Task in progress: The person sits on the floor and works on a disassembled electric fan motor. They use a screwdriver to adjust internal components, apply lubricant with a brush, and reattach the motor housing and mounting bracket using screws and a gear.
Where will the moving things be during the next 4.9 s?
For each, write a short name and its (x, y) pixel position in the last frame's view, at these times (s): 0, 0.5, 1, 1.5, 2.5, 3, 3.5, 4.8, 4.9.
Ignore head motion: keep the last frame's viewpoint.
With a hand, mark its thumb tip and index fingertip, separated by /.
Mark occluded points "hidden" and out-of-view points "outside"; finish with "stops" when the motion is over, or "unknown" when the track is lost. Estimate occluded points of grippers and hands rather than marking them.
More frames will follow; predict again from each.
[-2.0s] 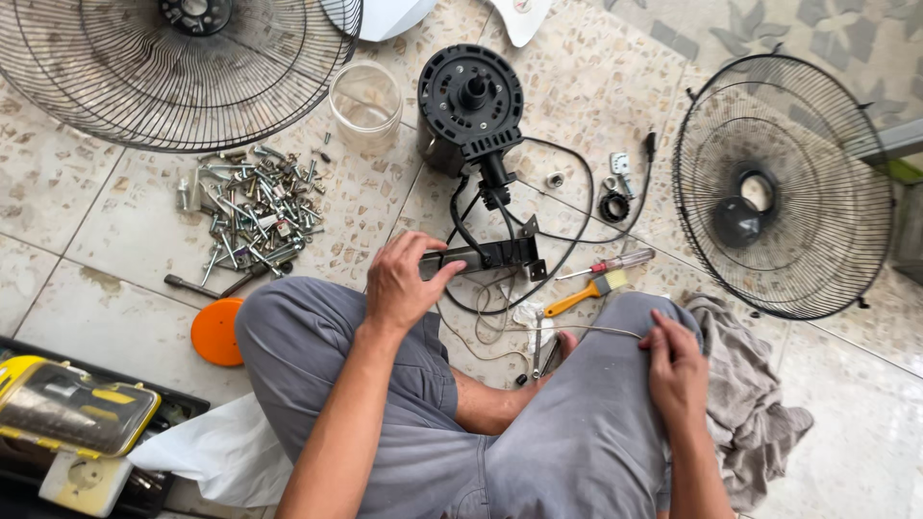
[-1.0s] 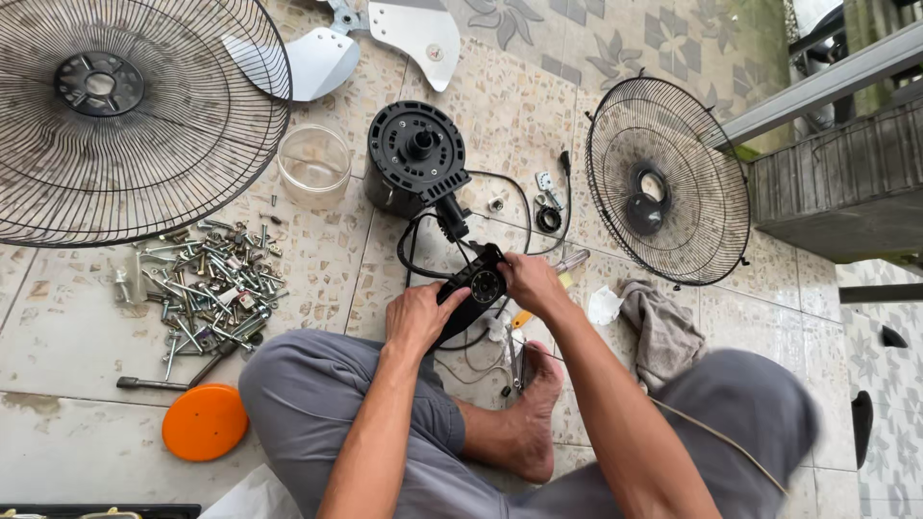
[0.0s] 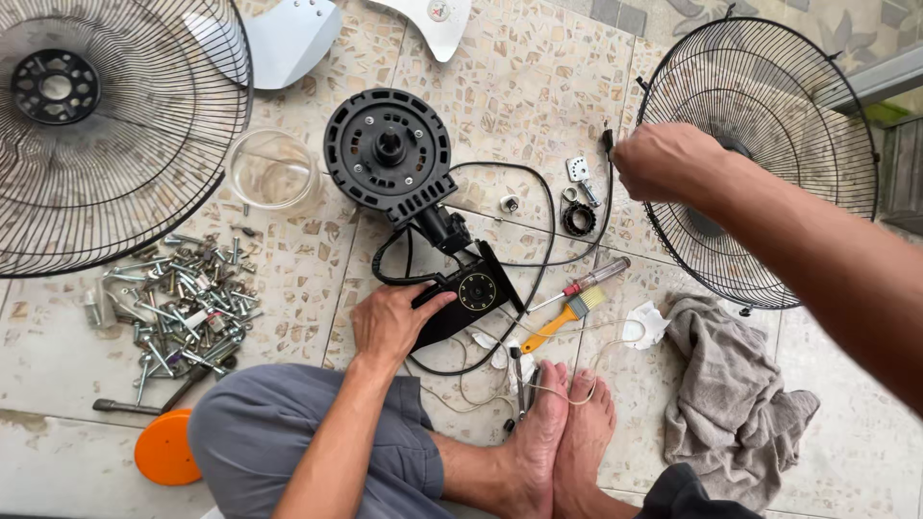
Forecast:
black fan mounting bracket with speed dial: (461, 300) (448, 318) (414, 358) (406, 307) stops
thin beige pull cord: (584, 386) (572, 374) (444, 396) stops
left hand: (451, 301)/(423, 286) (416, 309)/(394, 307) (75, 390)/(74, 384) (14, 367)/(10, 358) (30, 318)/(18, 319) (142, 325)/(150, 309) (168, 315)/(168, 310) (154, 314)/(153, 311) (153, 310)/(147, 304)
right hand: (642, 164)/(651, 176) (520, 308)/(544, 306) (373, 328)/(386, 315) (239, 282)/(244, 275) (232, 268)/(226, 263) (241, 298)/(187, 292) (229, 288)/(191, 282) (225, 281)/(196, 273) (225, 281)/(192, 271)

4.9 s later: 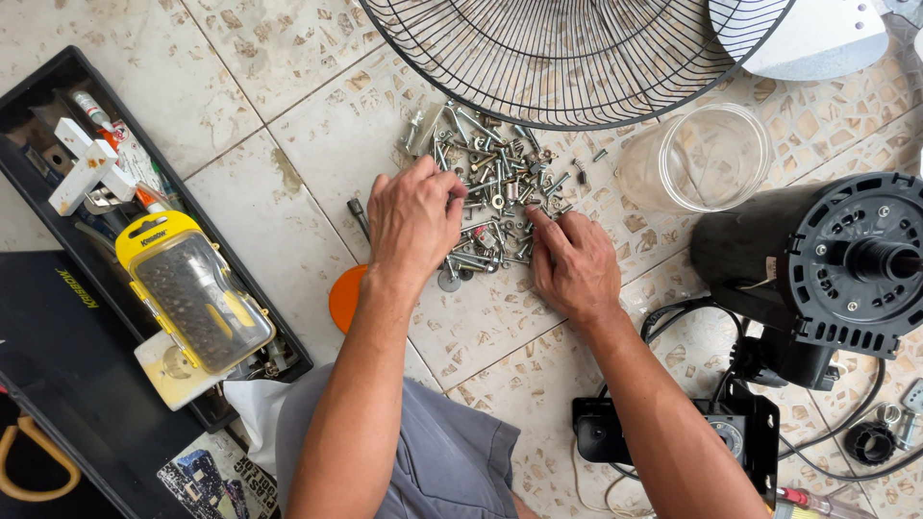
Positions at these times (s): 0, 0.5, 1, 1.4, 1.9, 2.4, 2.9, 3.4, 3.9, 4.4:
small silver screw: hidden hidden hidden hidden hidden (545, 202) (553, 235) (576, 289) (630, 393) (683, 493)
thin beige pull cord: (594, 499) (594, 499) (594, 499) (594, 499) (594, 499) (594, 499) (594, 499) (594, 499) outside outside
left hand: (460, 201)/(459, 191) (488, 222)/(478, 212) (470, 208)/(481, 198) (494, 208)/(487, 190) (494, 201)/(494, 195) (532, 210)/(537, 204) (544, 240)/(558, 223) (569, 296)/(576, 285) (627, 485)/(633, 473) (672, 499)/(682, 490)
right hand: (538, 237)/(529, 207) (536, 237)/(526, 215) (539, 234)/(533, 217) (538, 247)/(519, 214) (539, 244)/(524, 210) (555, 229)/(552, 204) (551, 237)/(550, 218) (633, 368)/(637, 341) outside outside

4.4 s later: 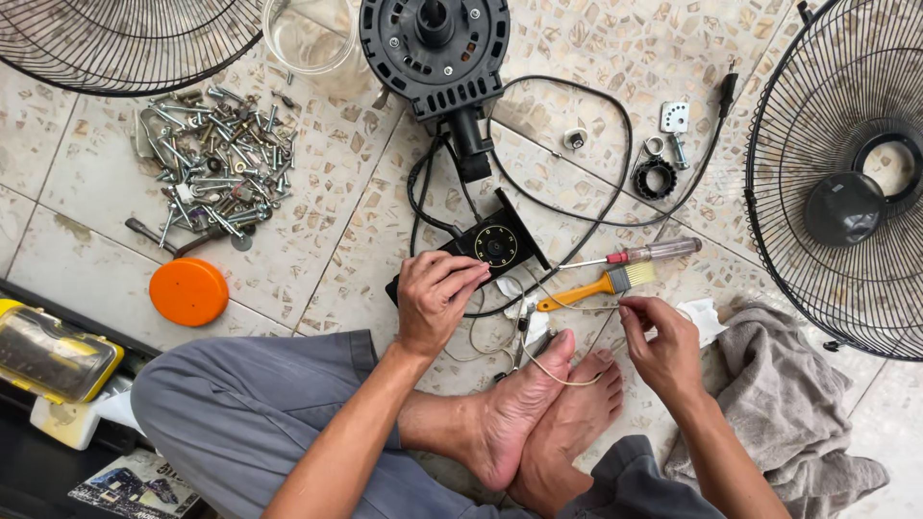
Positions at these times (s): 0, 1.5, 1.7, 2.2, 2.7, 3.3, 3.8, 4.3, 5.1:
black fan mounting bracket with speed dial: (483, 252) (470, 244) (468, 244) (468, 242) (468, 244) (462, 256) (461, 253) (465, 245) (470, 239)
screwdriver with red and clear handle: (635, 255) (549, 278) (519, 278) (470, 284) (456, 281) (439, 311) (460, 296) (477, 283) (450, 301)
left hand: (484, 276)/(483, 264) (490, 266)/(485, 260) (489, 266)/(486, 258) (492, 268)/(485, 254) (494, 268)/(483, 243) (492, 267)/(478, 246) (491, 266)/(479, 246) (496, 263)/(483, 247) (501, 260)/(489, 242)
right hand: (622, 308)/(624, 299) (586, 299)/(592, 259) (550, 299)/(541, 261) (517, 321)/(477, 291) (483, 319)/(472, 278) (437, 315)/(448, 279) (452, 304)/(480, 284) (496, 296)/(532, 265) (456, 307)/(474, 281)

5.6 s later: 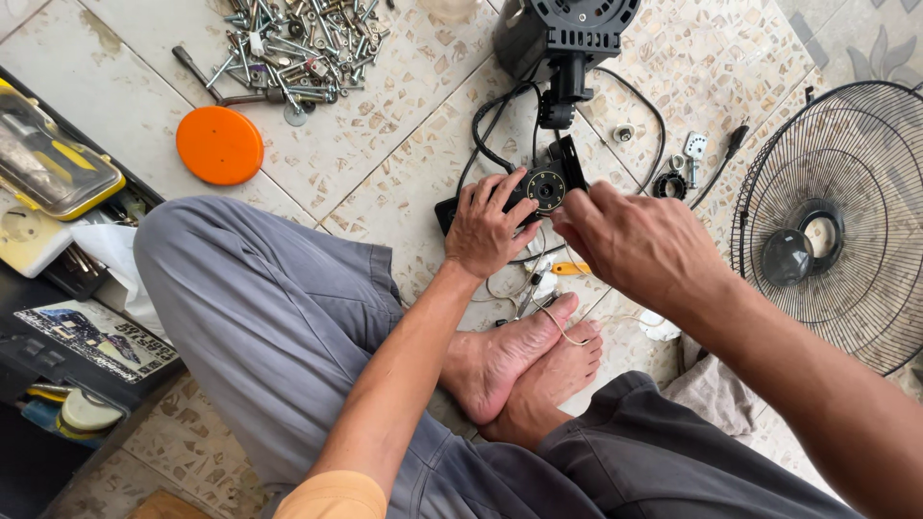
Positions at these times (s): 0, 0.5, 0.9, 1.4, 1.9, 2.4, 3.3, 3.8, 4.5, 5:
screwdriver with red and clear handle: (554, 215) (563, 222) (564, 219) (564, 224) (573, 229) (571, 227) (568, 224) (573, 222) hidden hidden
left hand: (534, 224)/(530, 204) (525, 231)/(493, 175) (518, 230)/(492, 181) (518, 231)/(493, 185) (518, 234)/(492, 187) (520, 235)/(494, 186) (518, 233)/(502, 185) (520, 234)/(501, 184) (516, 237)/(499, 189) (515, 237)/(498, 192)
right hand: (567, 226)/(582, 210) (571, 244)/(606, 233) (574, 240)/(614, 236) (557, 234)/(577, 209) (568, 225)/(590, 218) (554, 237)/(588, 225) (569, 240)/(607, 236) (565, 235)/(615, 233) (566, 234)/(600, 230) (579, 236)/(591, 227)

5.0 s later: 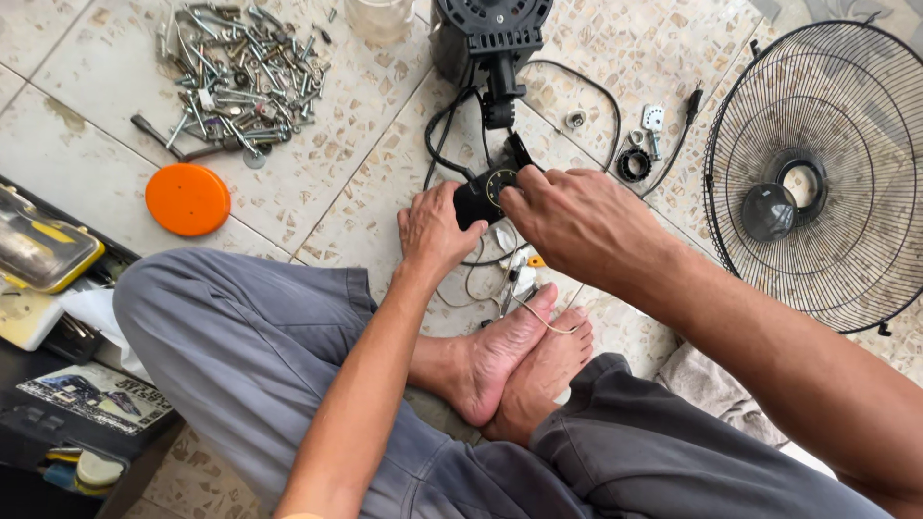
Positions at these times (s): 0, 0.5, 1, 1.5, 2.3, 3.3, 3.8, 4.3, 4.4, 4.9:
black fan mounting bracket with speed dial: (480, 198) (485, 203) (488, 203) (500, 190) (508, 182) (509, 171) stops
screwdriver with red and clear handle: hidden hidden hidden (571, 235) (571, 256) (561, 238) (566, 250) (563, 249) (563, 249) (570, 259)
left hand: (484, 229)/(460, 190) (489, 233)/(453, 190) (490, 236)/(455, 201) (502, 227)/(464, 188) (505, 228)/(473, 180) (518, 213)/(482, 193) (515, 208)/(482, 190) stops
right hand: (520, 211)/(529, 201) (515, 217)/(544, 208) (537, 232)/(541, 225) (585, 280)/(585, 241) (578, 285)/(587, 254) (567, 269)/(574, 248) (581, 259)/(568, 260) (569, 263)/(563, 258) (570, 261)/(560, 260) (579, 277)/(572, 272)

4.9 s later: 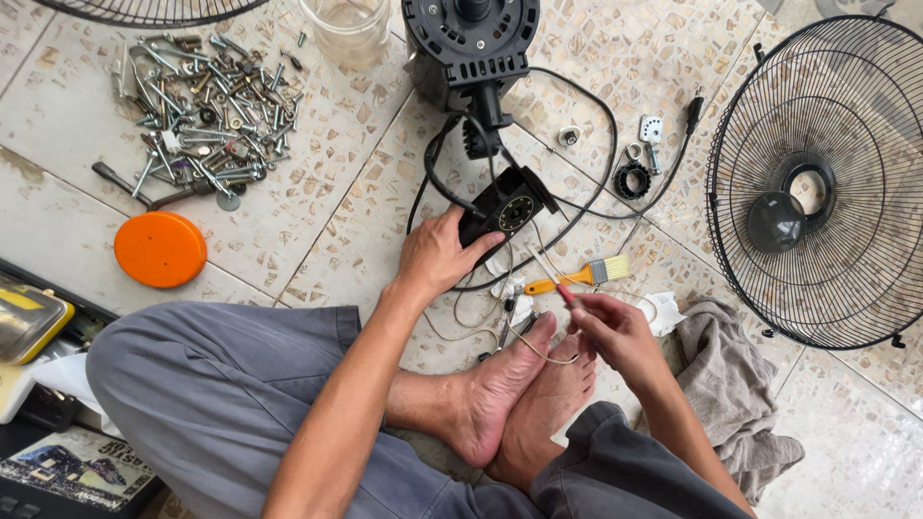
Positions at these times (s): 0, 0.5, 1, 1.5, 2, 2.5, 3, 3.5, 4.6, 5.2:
black fan mounting bracket with speed dial: (498, 216) (500, 260) (480, 258) (479, 255) (476, 250) (491, 252) stops
screwdriver with red and clear handle: (568, 297) (606, 294) (620, 318) (620, 318) (620, 318) (620, 318) (620, 318) hidden hidden hidden
small paintbrush with orange handle: (580, 277) (580, 277) (580, 277) (580, 277) (580, 277) (580, 277) (580, 277) (549, 299) (735, 325) (742, 309)
small round white knob: (568, 137) (568, 137) (568, 137) (568, 145) (586, 198) (572, 227) (504, 253) (525, 268) (554, 250) (572, 254)
left hand: (503, 237)/(471, 216) (500, 248)/(496, 260) (482, 244)/(464, 247) (477, 252)/(449, 232) (474, 283)/(442, 235) (492, 269)/(474, 230) (517, 250)/(527, 228) (537, 287)/(542, 249) (547, 269)/(558, 232) (563, 271)/(581, 232)
right hand: (578, 310)/(572, 301) (604, 292)/(627, 253) (541, 237)/(530, 222) (564, 146)/(569, 126) (607, 212)/(592, 180) (595, 225)/(565, 218) (577, 299)/(577, 297) (557, 305)/(551, 288) (645, 309)/(667, 298) (650, 306)/(677, 293)

